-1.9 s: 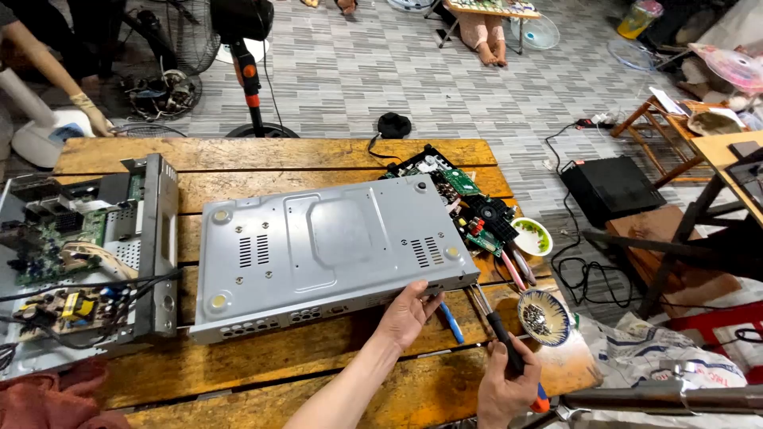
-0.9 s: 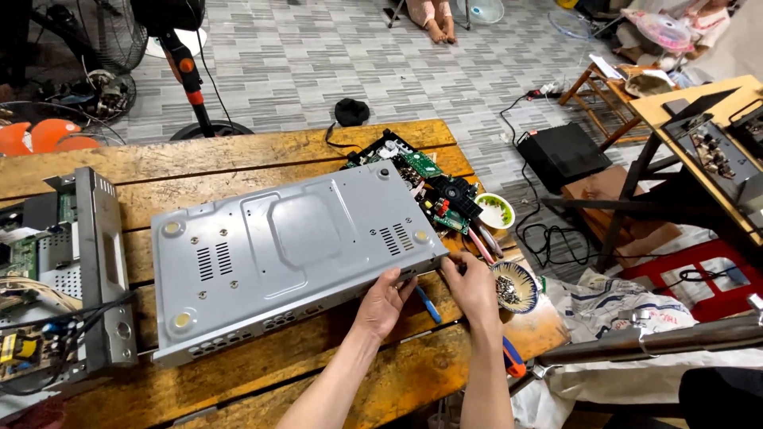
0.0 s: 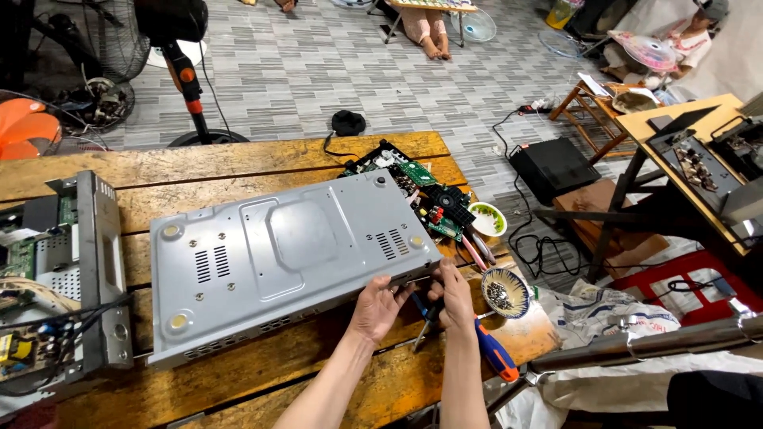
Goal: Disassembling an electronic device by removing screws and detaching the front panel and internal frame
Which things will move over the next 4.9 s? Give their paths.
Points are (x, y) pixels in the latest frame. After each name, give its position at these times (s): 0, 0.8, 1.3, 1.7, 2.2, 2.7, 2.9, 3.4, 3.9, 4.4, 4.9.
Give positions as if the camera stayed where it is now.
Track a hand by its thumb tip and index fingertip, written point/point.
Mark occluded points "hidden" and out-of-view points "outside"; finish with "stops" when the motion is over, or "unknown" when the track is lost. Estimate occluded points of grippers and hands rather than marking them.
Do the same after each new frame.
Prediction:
long grey perforated metal panel: (298, 315) (300, 320) (304, 325) (307, 338) (311, 337) (302, 319) stops
black-handled screwdriver: (430, 319) (426, 319) (434, 313) (430, 316) (434, 319) (449, 336) (449, 347) (484, 321) (475, 321) stops
left hand: (388, 275)/(394, 276) (378, 270)/(386, 283) (384, 276)/(388, 280) (390, 288)/(391, 297) (381, 281)/(389, 282) (385, 277)/(390, 276) (388, 280)/(384, 282) stops
right hand: (445, 256)/(441, 270) (450, 259)/(439, 268) (458, 258)/(447, 273) (449, 259)/(444, 275) (453, 258)/(448, 275) (468, 296)/(462, 276) (477, 316)/(457, 328) (493, 335)/(495, 326) (484, 337)/(487, 326) (483, 336)/(484, 326) (483, 340)/(480, 325)

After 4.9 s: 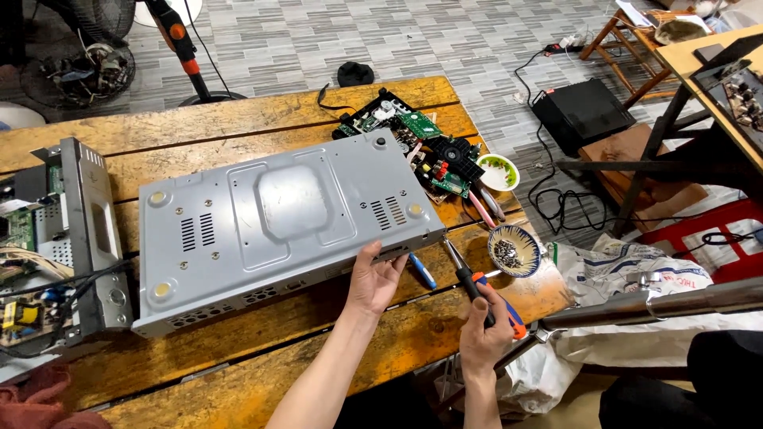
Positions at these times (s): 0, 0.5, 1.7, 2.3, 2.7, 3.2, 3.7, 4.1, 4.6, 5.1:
long grey perforated metal panel: (293, 285) (298, 284) (310, 280) (293, 285) (292, 286) (298, 281) (308, 280) (319, 283) (326, 297) (323, 303)
black-handled screwdriver: (469, 282) (461, 281) (466, 280) (466, 279) (499, 307) (457, 247) (461, 246) (464, 255) (488, 278) (484, 277)
left hand: (380, 245)/(375, 244) (379, 245)/(376, 246) (380, 245)/(377, 243) (376, 247)/(373, 248) (377, 246)/(374, 243) (374, 235)/(382, 240) (382, 234)/(384, 239) (388, 255)/(399, 250) (417, 281)/(418, 276) (439, 284)/(456, 280)
right hand: (478, 303)/(478, 287) (466, 299)/(461, 301) (469, 302)/(483, 298) (467, 290)/(479, 286) (524, 289)/(513, 288) (434, 231)/(439, 233) (442, 229)/(448, 227) (447, 233)/(451, 233) (470, 260)/(476, 271) (468, 268)/(469, 264)

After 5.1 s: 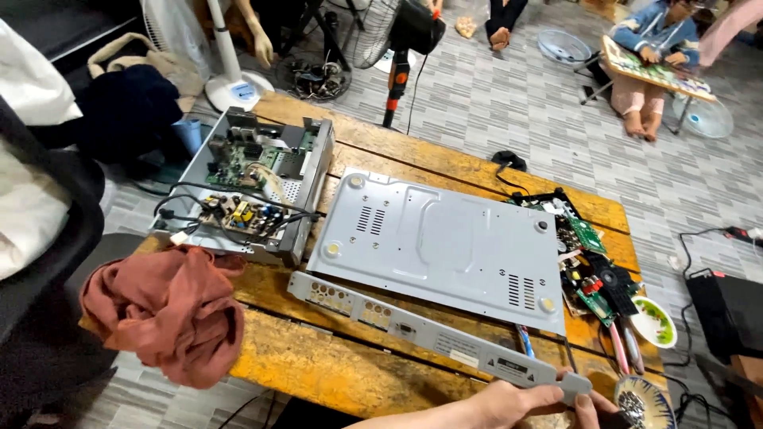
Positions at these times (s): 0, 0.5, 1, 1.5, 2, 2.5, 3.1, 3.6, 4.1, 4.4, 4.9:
long grey perforated metal panel: (427, 336) (418, 326) (362, 288) (392, 268) (479, 275) (543, 282) (460, 284) (448, 269) (452, 279) (456, 282) (459, 280)
black-handled screwdriver: (602, 415) (596, 412) outside outside (596, 426) (572, 417) (513, 397) outside (515, 387) (509, 373) (496, 365)
left hand: (564, 388)/(584, 396) (554, 378)/(565, 365) (527, 357)/(535, 344) (526, 363)/(536, 352) (523, 425)/(546, 418) outside (463, 275)/(485, 262) (464, 255)/(468, 262) (445, 254)/(470, 285) (449, 252)/(478, 282) (451, 251)/(484, 280)
right hand: (583, 395)/(586, 392) (567, 372)/(570, 378) (608, 416)/outside (655, 423)/outside (563, 399)/(566, 385) (534, 400)/(531, 392) (503, 377)/(473, 357) outside (535, 413)/(537, 409) (520, 395)/(530, 394) (502, 390)/(509, 385)

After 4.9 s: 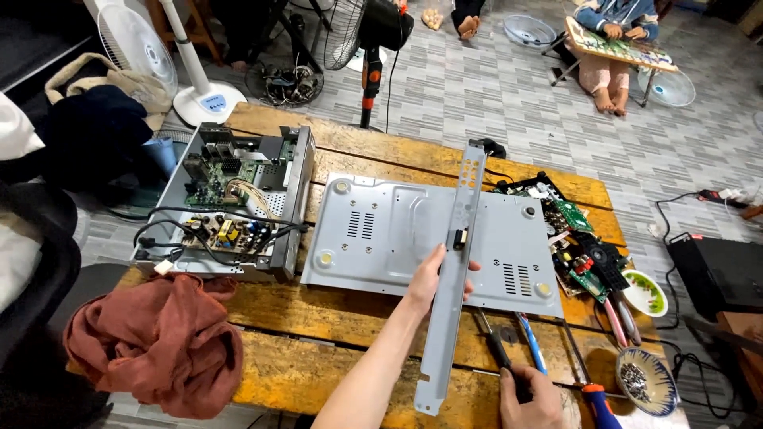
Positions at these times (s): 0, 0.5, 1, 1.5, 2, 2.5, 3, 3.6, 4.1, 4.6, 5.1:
small green and white bowl: (644, 292) (644, 292) (644, 292) (644, 292) (641, 294) (649, 240) (604, 221) stops
pink toothbrush: (626, 322) (626, 322) (626, 322) (626, 322) (626, 322) (626, 322) (626, 322) (626, 322) (625, 318) (630, 304) (646, 313)
left hand: (443, 244)/(478, 269) (438, 249)/(471, 271) (444, 245)/(475, 269) (442, 247)/(474, 272) (445, 248)/(474, 271) (446, 247)/(477, 274) (444, 249)/(464, 261) (443, 247)/(476, 274) (443, 247)/(474, 275) (441, 250)/(471, 274) (442, 253)/(470, 269)
right hand: (505, 374)/(512, 369) (666, 365)/(665, 362) (651, 327)/(654, 328) (656, 314)/(657, 321) (650, 308)/(652, 309) (666, 257)/(658, 257) (616, 237)/(615, 238) (622, 311)/(625, 318) (615, 314)/(628, 323) (626, 313)/(636, 322) (661, 328)/(655, 331)

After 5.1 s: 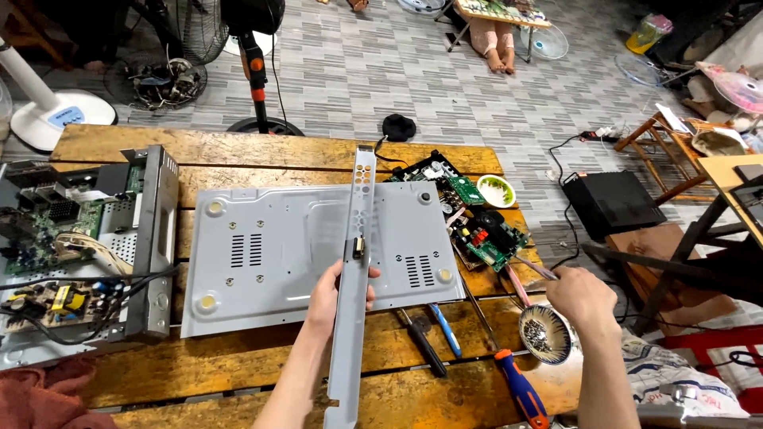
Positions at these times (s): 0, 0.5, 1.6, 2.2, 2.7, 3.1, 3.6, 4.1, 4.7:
long grey perforated metal panel: (353, 281) (354, 283) (340, 267) (313, 250) (314, 247) (328, 246) (336, 254) (333, 257) (340, 258)
pink toothbrush: (539, 269) (538, 277) (417, 225) (386, 284) (365, 339) (372, 344) (372, 305) (378, 312) (397, 276)
left hand: (343, 259)/(376, 268) (347, 260)/(381, 276) (334, 250)/(358, 252) (297, 242)/(335, 240) (296, 247)/(329, 246) (311, 251)/(340, 250) (318, 257)/(346, 258) (315, 256)/(346, 257) (322, 261)/(350, 256)
right hand: (551, 281)/(549, 282) (551, 281)/(568, 283) (442, 255)/(427, 238) (409, 291)/(413, 270) (386, 308)/(380, 298) (387, 308)/(381, 299) (396, 283)/(396, 274) (404, 288)/(405, 283) (424, 264)/(427, 265)

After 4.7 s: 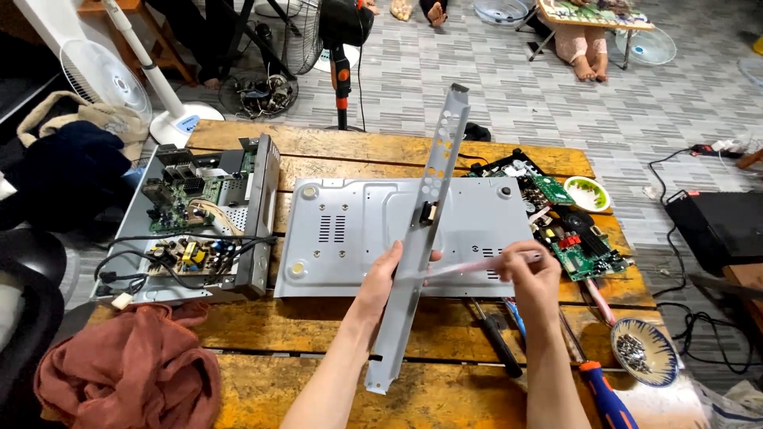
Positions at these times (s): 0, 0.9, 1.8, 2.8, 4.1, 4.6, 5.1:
long grey perforated metal panel: (417, 240) (451, 256) (469, 280) (449, 272) (433, 253) (423, 261) (427, 260)
pink toothbrush: (472, 266) (576, 251) (592, 225) (552, 216) (523, 230) (505, 244) (498, 269)
left hand: (401, 240)/(426, 240) (433, 264)/(453, 258) (466, 304)/(470, 290) (448, 292)/(456, 276) (426, 260)/(434, 244) (423, 260)/(422, 241) (406, 245)/(424, 232)
right hand: (502, 255)/(505, 257) (605, 251)/(612, 260) (631, 243)/(634, 257) (571, 239)/(571, 237) (549, 260)/(553, 253) (538, 269)/(539, 258) (518, 268)/(515, 271)

